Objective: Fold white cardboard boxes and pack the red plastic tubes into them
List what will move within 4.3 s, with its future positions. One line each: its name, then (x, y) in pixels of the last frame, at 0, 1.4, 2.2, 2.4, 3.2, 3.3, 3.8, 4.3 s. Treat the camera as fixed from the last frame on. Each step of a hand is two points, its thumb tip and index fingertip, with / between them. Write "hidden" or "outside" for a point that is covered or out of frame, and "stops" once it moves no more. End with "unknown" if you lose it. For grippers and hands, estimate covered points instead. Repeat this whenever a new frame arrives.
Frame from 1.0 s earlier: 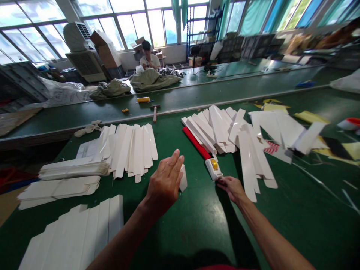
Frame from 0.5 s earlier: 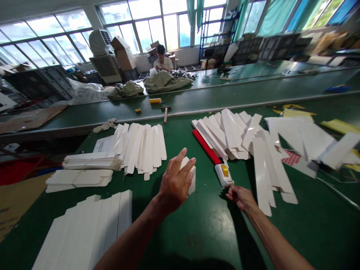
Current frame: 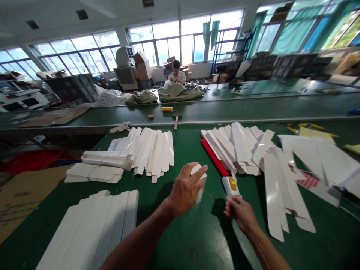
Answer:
long white cardboard box: (200, 184) (198, 179) (145, 216) (142, 214) stops
long white cardboard box: hidden hidden hidden hidden (167, 174) (175, 185) (200, 192) (186, 174)
left hand: (202, 179)/(206, 166) (210, 189)/(205, 172) (150, 191)/(145, 180) (147, 194)/(147, 180) (160, 166)/(158, 150) (166, 165)/(162, 151) (205, 190)/(187, 161) (193, 167)/(178, 155)

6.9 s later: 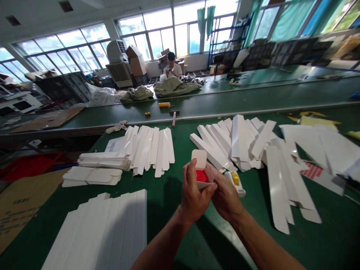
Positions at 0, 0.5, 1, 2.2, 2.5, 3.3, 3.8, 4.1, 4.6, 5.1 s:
long white cardboard box: (201, 174) (198, 175) (198, 180) (200, 197) (203, 198) (201, 198) (192, 188) (199, 180) (203, 185) (193, 190)
left hand: (215, 183)/(195, 160) (200, 174)/(195, 155) (198, 182)/(194, 164) (194, 186)/(199, 175) (196, 188)/(203, 176) (194, 188)/(199, 173) (190, 181)/(194, 168) (202, 184)/(194, 162) (201, 191)/(202, 171) (201, 196)/(189, 175)
right hand: (211, 169)/(201, 159) (201, 169)/(200, 160) (200, 186)/(197, 167) (236, 178)/(233, 173) (245, 183)/(243, 188) (241, 190)/(242, 194) (219, 184)/(221, 185) (204, 178)/(204, 184) (201, 182)/(208, 183) (194, 201)/(194, 198)

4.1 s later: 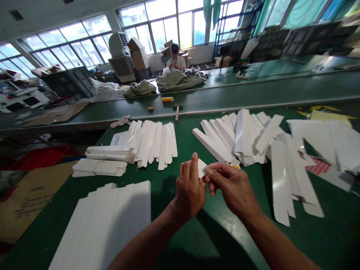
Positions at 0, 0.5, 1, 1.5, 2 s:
long white cardboard box: (201, 171) (205, 176) (195, 181) (166, 225) (152, 213)
left hand: (204, 175)/(196, 154) (203, 181)/(204, 162) (203, 187)/(192, 166) (158, 211)/(147, 197) (155, 246)/(149, 226)
right hand: (206, 169)/(206, 174) (203, 172)/(210, 174) (196, 192)/(196, 189) (163, 213)/(171, 222) (149, 221)/(156, 225)

